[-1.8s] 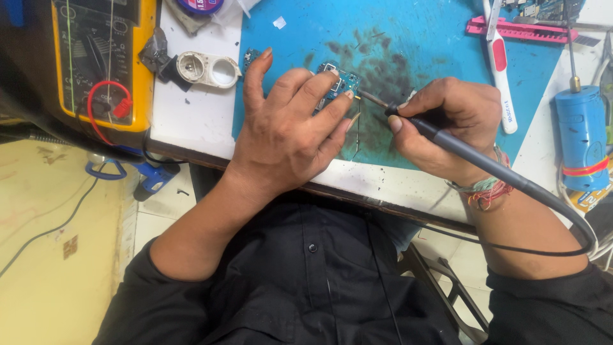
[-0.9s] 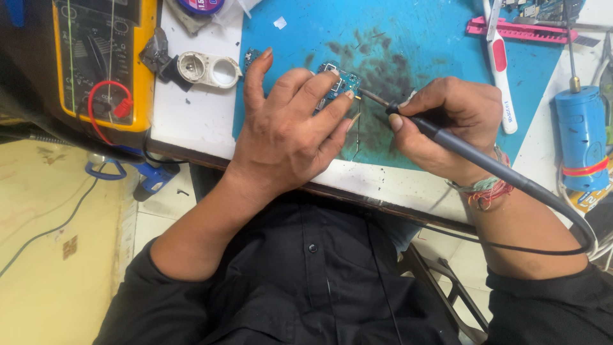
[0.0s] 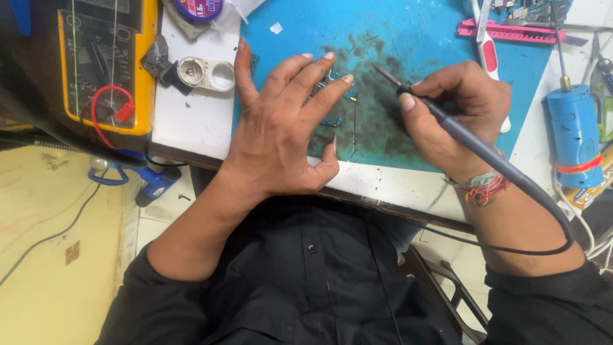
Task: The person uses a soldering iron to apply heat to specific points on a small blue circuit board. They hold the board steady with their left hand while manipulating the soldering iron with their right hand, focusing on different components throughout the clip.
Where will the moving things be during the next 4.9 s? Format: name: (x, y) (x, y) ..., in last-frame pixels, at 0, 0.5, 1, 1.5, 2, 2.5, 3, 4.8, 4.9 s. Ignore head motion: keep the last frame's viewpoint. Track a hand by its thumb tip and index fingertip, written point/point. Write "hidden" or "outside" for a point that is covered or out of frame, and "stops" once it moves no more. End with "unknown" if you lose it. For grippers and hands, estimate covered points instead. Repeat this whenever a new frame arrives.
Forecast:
grey corded soldering iron: (460, 132) (461, 138) (446, 143) (445, 141) (442, 139) stops
left hand: (333, 145)/(346, 82) (352, 133)/(339, 90) (345, 126)/(331, 88) (344, 124)/(337, 90) stops
right hand: (409, 95)/(425, 97) (407, 96)/(422, 98) (389, 115)/(401, 106) (386, 115)/(401, 106) (382, 114)/(396, 104) stops

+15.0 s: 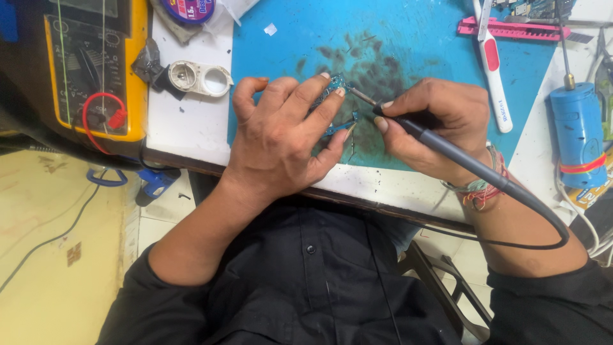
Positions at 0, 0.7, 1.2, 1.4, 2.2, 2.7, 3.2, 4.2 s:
grey corded soldering iron: (440, 147) (440, 147) (439, 144) (439, 144) (439, 143) (452, 140) (451, 148) (435, 151)
left hand: (343, 129)/(336, 93) (340, 130)/(336, 92) (342, 129)/(336, 93) (341, 129)/(336, 93) (341, 129)/(337, 93) (343, 129)/(337, 85) (338, 133)/(324, 75) (331, 132)/(321, 94)
right hand: (382, 120)/(392, 111) (383, 120)/(391, 111) (383, 120)/(392, 109) (382, 120)/(391, 109) (382, 118)/(391, 107) (399, 105)/(409, 104) (401, 113)/(412, 110) (377, 127)/(389, 117)

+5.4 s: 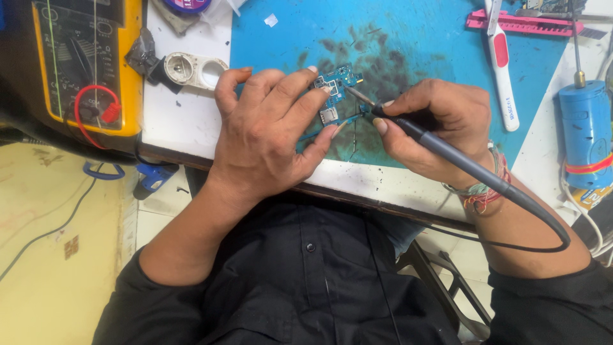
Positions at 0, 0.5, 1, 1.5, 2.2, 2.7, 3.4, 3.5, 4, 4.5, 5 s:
grey corded soldering iron: (438, 147) (438, 147) (438, 149) (433, 144) (431, 141) (443, 142) (448, 149) (447, 151) (446, 157) (454, 137) (436, 121)
small blue circuit board: (329, 103) (330, 102) (329, 103) (331, 104) (331, 103) (329, 104) (326, 105) (327, 105) (328, 105) (324, 104) (318, 119)
left hand: (333, 130)/(321, 91) (332, 130)/(321, 91) (332, 130)/(322, 91) (333, 130)/(324, 94) (334, 130)/(325, 94) (335, 132)/(322, 85) (328, 136)/(318, 75) (327, 137)/(319, 77) (328, 136)/(322, 78) (333, 134)/(314, 72) (307, 138)/(311, 107)
right hand: (380, 122)/(393, 111) (380, 122)/(395, 109) (381, 121)/(395, 110) (374, 120)/(388, 105) (371, 119)/(385, 102) (382, 116)/(395, 103) (386, 127)/(401, 116) (383, 131)/(397, 122) (380, 140)/(394, 134) (393, 106)/(407, 99) (384, 90)/(393, 83)

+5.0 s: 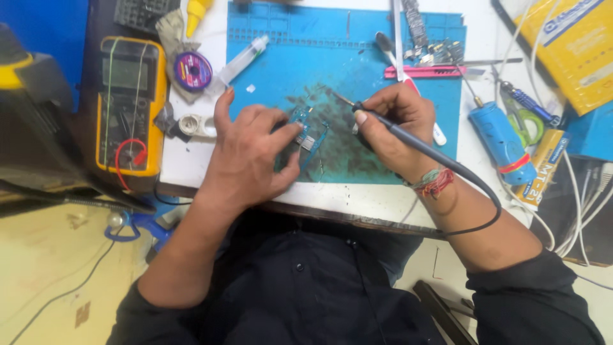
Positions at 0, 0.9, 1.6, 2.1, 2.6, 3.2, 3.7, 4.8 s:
grey corded soldering iron: (407, 138) (394, 135) (420, 136) (438, 144) (444, 136) (445, 134) stops
small blue circuit board: (305, 140) (325, 145) (348, 109) (365, 83) (369, 74) stops
left hand: (296, 156)/(299, 130) (322, 154)/(323, 132) (333, 121)/(332, 100) (347, 106)/(361, 76) (353, 102)/(370, 70) (352, 100)/(368, 68) stops
right hand: (361, 113)/(368, 107) (362, 116)/(366, 113) (383, 118)/(388, 111) (398, 110)/(409, 107) (404, 105)/(415, 100) (403, 97)/(413, 96) stops

